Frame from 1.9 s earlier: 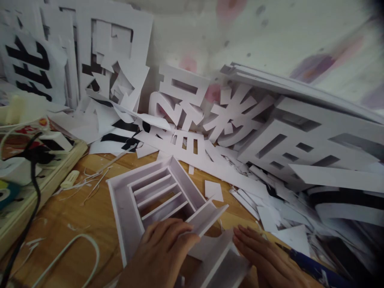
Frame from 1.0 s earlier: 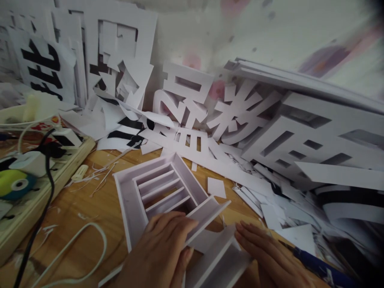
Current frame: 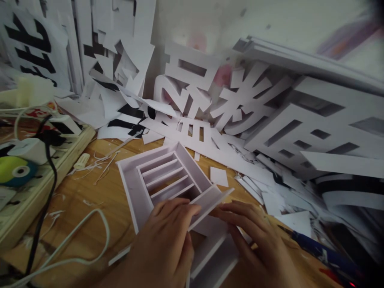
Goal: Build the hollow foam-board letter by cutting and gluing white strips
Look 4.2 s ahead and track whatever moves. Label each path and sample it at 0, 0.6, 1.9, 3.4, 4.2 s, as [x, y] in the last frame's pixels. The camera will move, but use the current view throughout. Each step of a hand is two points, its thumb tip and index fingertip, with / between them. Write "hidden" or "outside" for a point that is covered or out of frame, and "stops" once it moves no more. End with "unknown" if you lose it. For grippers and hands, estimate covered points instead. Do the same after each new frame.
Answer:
hollow white foam-board letter: [180, 200] [182, 212] [171, 206] [179, 211] [183, 217]
left hand: [182, 231]/[206, 210] [181, 230]/[203, 217] [166, 221]/[202, 204] [173, 224]/[185, 206] [174, 222]/[185, 209]
right hand: [232, 228]/[219, 217] [248, 236]/[232, 227] [294, 269]/[279, 262] [225, 233]/[226, 245] [272, 198]/[262, 187]

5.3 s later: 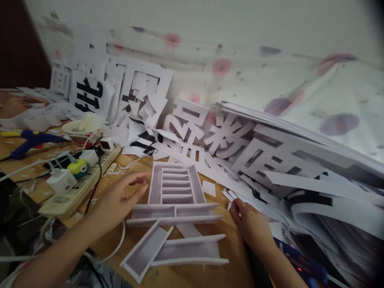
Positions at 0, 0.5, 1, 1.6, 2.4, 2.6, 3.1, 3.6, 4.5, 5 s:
hollow white foam-board letter: [176, 210] [176, 210] [180, 211] [184, 216] [183, 205] stops
small white foam-board piece: hidden [232, 208] [220, 195] [188, 232] [197, 213] [202, 218] [215, 205] [213, 209] stops
yellow and black utility knife: [255, 262] [255, 262] [255, 262] [255, 262] [255, 262] [255, 262] [255, 262] [241, 253] [216, 235] [222, 228]
left hand: [147, 185]/[150, 175] [145, 196]/[151, 188] [155, 213]/[163, 202] [163, 222]/[169, 206] [188, 207]/[192, 193] [205, 197]/[207, 195] [225, 188]/[215, 199] [225, 195]/[212, 206] [220, 195]/[210, 206] [220, 195]/[212, 207]
right hand: [233, 205]/[233, 211] [235, 212]/[230, 205] [222, 191]/[221, 190] [193, 233]/[190, 235] [196, 216]/[193, 213] [213, 214]/[209, 210] unknown

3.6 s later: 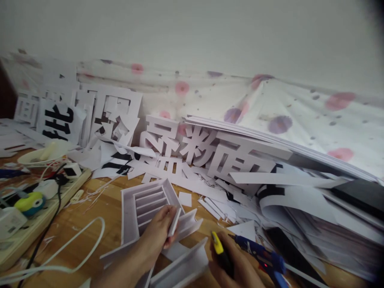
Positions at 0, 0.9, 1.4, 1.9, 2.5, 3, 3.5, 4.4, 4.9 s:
small white foam-board piece: [174, 222] [176, 225] [177, 224] [177, 225] [177, 225] [176, 231] [178, 233] [182, 237] [182, 219]
yellow and black utility knife: [212, 260] [185, 250] [191, 241] [192, 239] [192, 239] [193, 236] [203, 222] [205, 238] [192, 241]

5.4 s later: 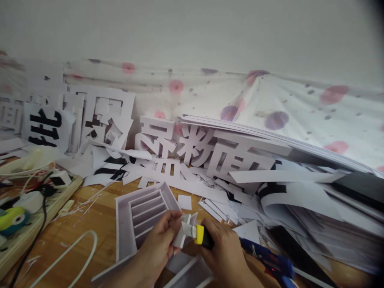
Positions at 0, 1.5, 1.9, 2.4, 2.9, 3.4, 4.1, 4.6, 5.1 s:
small white foam-board piece: [182, 232] [181, 234] [184, 234] [191, 247] [182, 228] [181, 227] [180, 233] [179, 235] [185, 223]
yellow and black utility knife: [203, 236] [205, 232] [210, 221] [216, 229] [199, 241] [198, 245] [204, 234] [206, 228] [208, 229]
left hand: [185, 216]/[183, 216] [184, 216]/[183, 219] [187, 217]/[187, 218] [188, 219]/[192, 224] [186, 215]/[185, 217] [185, 214]/[185, 216] [186, 217]/[186, 221] [188, 219]/[185, 226] [186, 223]/[183, 220]
right hand: [202, 246]/[199, 239] [205, 237]/[200, 229] [199, 224]/[196, 219] [195, 230]/[202, 235] [198, 247]/[196, 242] [198, 249]/[195, 244] [205, 239]/[201, 234] [208, 230]/[205, 229] [193, 227]/[192, 226]

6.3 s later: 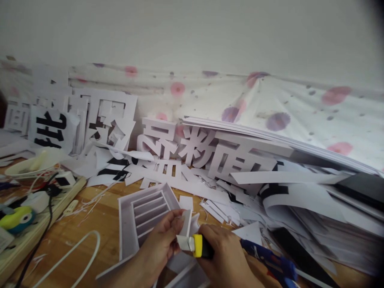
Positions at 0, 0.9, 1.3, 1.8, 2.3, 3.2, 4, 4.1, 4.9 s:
hollow white foam-board letter: [155, 231] [155, 231] [155, 231] [155, 231] [155, 231] [155, 231] [145, 251] [145, 252] [148, 251]
small white foam-board piece: [185, 225] [188, 230] [187, 230] [187, 233] [189, 248] [167, 217] [151, 261] [150, 263] [149, 265]
yellow and black utility knife: [202, 246] [208, 234] [211, 229] [208, 231] [216, 221] [221, 247] hidden hidden hidden
left hand: [186, 216]/[187, 213] [188, 218]/[191, 216] [190, 216]/[191, 215] [189, 218]/[191, 215] [192, 227]/[194, 224] [164, 219]/[167, 199] [143, 253]/[157, 231] [140, 256]/[154, 235] [140, 250]/[150, 241]
right hand: [203, 252]/[199, 247] [207, 237]/[201, 232] [212, 232]/[206, 228] [209, 233]/[202, 228] [214, 224]/[211, 223] [226, 256]/[218, 234] [158, 255]/[157, 262] [156, 261]/[155, 267] [156, 264]/[151, 269]

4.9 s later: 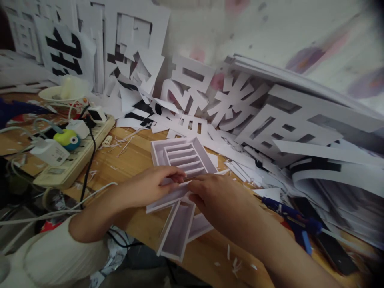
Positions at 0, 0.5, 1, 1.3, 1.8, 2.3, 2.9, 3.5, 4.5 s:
hollow white foam-board letter: [185, 186] [192, 177] stops
small white foam-board piece: [188, 195] [225, 192] [247, 182] [239, 176] [238, 175] [237, 177] [235, 177] stops
yellow and black utility knife: hidden [287, 249] [252, 213] [260, 207] [241, 197] [237, 199] [234, 196] [236, 191] [237, 192]
left hand: [181, 183]/[187, 178] [235, 187]/[231, 174] [260, 169]/[250, 171] [256, 163]/[240, 171] [254, 160]/[234, 176] [254, 161]/[236, 177] [250, 161]/[233, 175] [248, 164]/[233, 176] [247, 164]/[233, 177]
right hand: [196, 196]/[190, 198] [237, 188]/[224, 177] [256, 225]/[249, 203] [261, 217]/[252, 200] [242, 206]/[235, 197] [237, 205]/[227, 195] [232, 199]/[229, 194] [236, 195]/[232, 190] [239, 197]/[233, 191]

